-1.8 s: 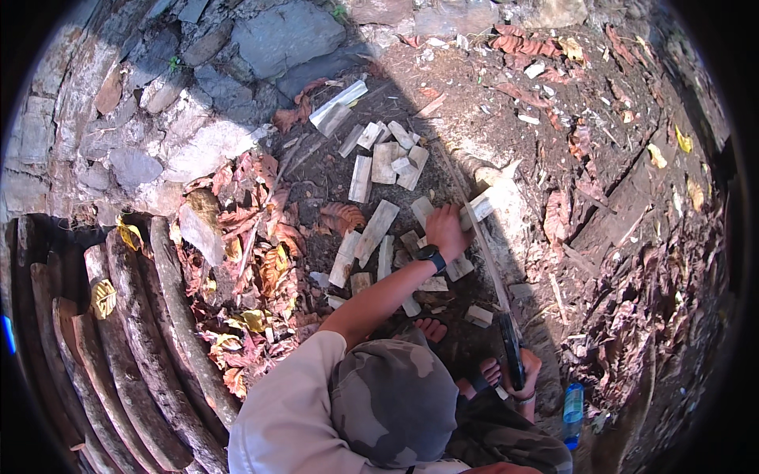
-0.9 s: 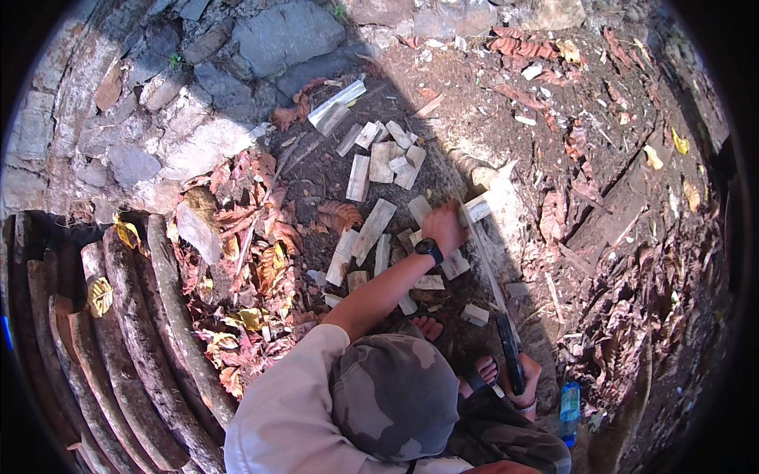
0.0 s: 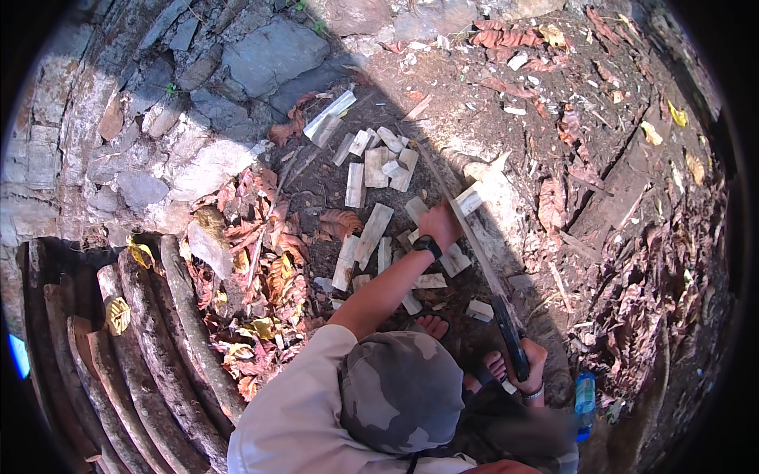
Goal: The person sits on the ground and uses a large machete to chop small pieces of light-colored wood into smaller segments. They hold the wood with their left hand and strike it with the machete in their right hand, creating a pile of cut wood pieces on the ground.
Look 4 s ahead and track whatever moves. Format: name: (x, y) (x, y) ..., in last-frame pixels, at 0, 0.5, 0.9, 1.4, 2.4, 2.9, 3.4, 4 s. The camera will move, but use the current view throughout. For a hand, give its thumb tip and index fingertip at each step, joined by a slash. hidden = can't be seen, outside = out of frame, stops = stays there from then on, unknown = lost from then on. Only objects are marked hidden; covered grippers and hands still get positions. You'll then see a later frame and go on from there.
left hand: (453, 220)/(446, 205) (457, 223)/(448, 212) (454, 224)/(443, 207) (458, 224)/(448, 211) (451, 224)/(443, 219) (449, 226)/(440, 219) (445, 226)/(434, 220) (444, 227)/(433, 221)

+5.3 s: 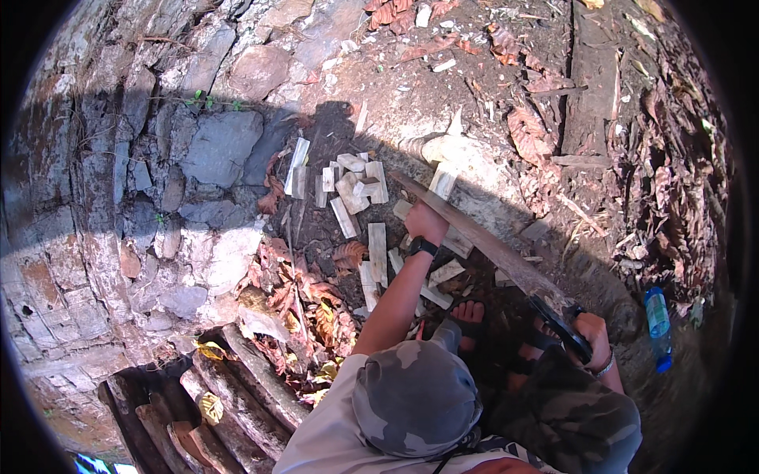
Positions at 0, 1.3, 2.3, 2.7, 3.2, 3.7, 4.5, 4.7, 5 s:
hand saw with black handle: (503, 257) (483, 237) (489, 239) (515, 259) (516, 258) (520, 258) (475, 234) (519, 261) (472, 229)
left hand: (441, 212)/(428, 210) (445, 211)/(432, 208) (444, 211)/(431, 210) (441, 209)/(428, 208) (447, 206)/(434, 201) (449, 207)/(442, 203) (446, 213)/(437, 210) (450, 208)/(440, 205) (447, 212)/(437, 204)
right hand: (565, 348)/(576, 337) (548, 316)/(561, 305) (557, 319)/(569, 310) (580, 338)/(590, 331) (579, 341)/(588, 336) (577, 339)/(586, 336) (541, 317)/(554, 312) (570, 347)/(581, 342) (537, 312)/(546, 307)

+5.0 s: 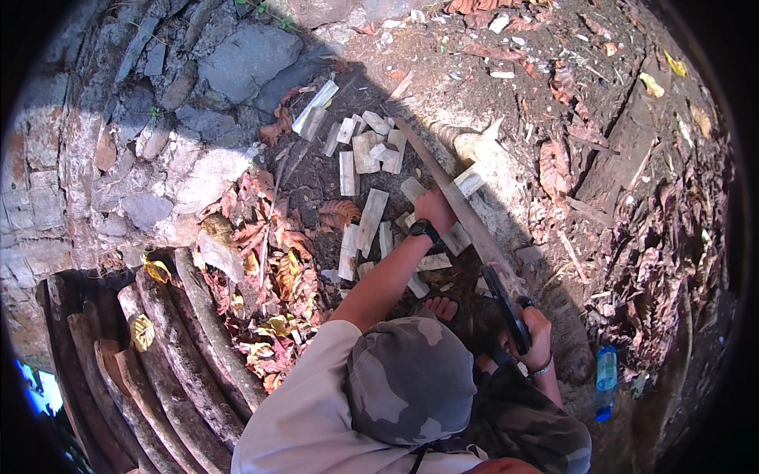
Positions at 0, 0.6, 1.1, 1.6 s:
hand saw with black handle: (476, 230) (486, 243) (469, 225) (475, 225)
right hand: (510, 329)/(520, 327) (520, 345)/(530, 346) (505, 328)/(515, 322) (509, 331)/(519, 327)

